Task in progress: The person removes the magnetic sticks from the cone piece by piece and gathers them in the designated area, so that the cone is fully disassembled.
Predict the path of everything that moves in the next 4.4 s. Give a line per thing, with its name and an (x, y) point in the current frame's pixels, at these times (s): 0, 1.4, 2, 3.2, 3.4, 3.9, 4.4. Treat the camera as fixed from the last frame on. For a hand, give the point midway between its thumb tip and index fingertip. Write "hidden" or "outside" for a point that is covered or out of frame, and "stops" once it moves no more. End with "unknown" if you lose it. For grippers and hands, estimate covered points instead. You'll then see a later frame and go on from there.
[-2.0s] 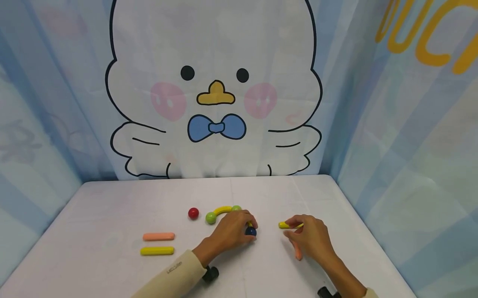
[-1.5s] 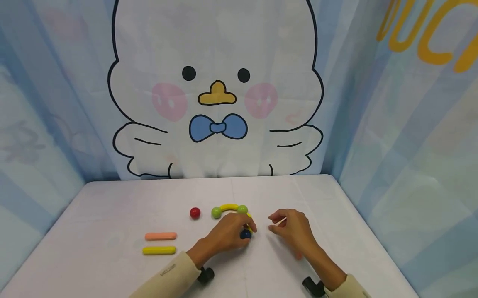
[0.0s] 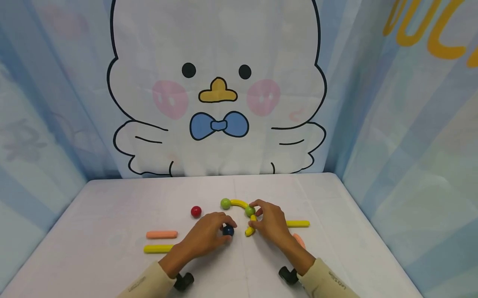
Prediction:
dark blue ball: (228, 231) (170, 214) stops
green ball: (249, 212) (250, 212) (249, 212) (246, 214) (246, 213) (243, 217) (241, 217)
left hand: (235, 232) (177, 215) (184, 208) (247, 212) (249, 213) (248, 215) (246, 218)
right hand: (250, 214) (250, 214) (250, 215) (252, 219) (251, 221) (251, 225) (256, 225)

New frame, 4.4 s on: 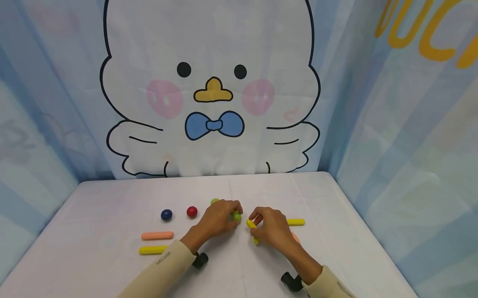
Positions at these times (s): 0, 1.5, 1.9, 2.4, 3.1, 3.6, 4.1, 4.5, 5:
green ball: (237, 217) (235, 217) (234, 217) (232, 218) (231, 220) (230, 220) (230, 221) (226, 225) (212, 218)
green ball: (215, 202) (226, 198) (227, 197) (229, 197) (231, 198) stops
curved yellow stick: (254, 232) (307, 233) (318, 238) stops
left hand: (242, 218) (244, 217) (242, 216) (239, 217) (238, 220) (237, 220) (237, 220) (234, 225) (220, 218)
right hand: (252, 225) (304, 226) (315, 231) (313, 231) (268, 210) (244, 204) (236, 200) stops

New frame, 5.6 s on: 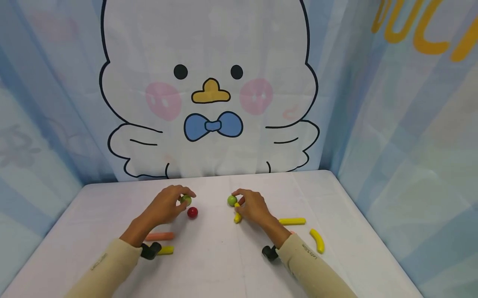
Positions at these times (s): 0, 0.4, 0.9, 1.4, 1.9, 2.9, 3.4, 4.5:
green ball: (186, 200) (179, 197) (178, 200) stops
curved yellow stick: (238, 213) (239, 213) (238, 213) (238, 214) (238, 214) (239, 219) (247, 219) (278, 240)
left hand: (194, 200) (187, 196) (185, 198) (187, 195) (217, 199) (235, 202) stops
right hand: (235, 202) (235, 202) (235, 202) (235, 202) (234, 202) (238, 211) (245, 213) (276, 231)

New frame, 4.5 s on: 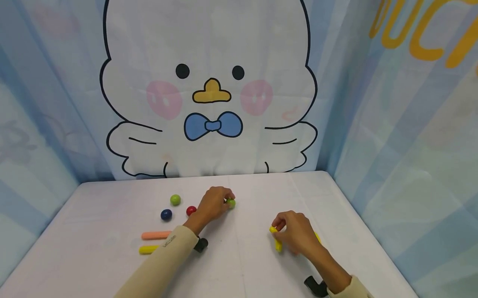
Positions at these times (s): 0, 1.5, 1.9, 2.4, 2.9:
green ball: (231, 203) (211, 196) (196, 195) (193, 197) hidden
left hand: (235, 202) (214, 196) (200, 194) (198, 194) (222, 193)
right hand: (275, 230) (274, 237) (275, 238) (275, 238) (278, 221)

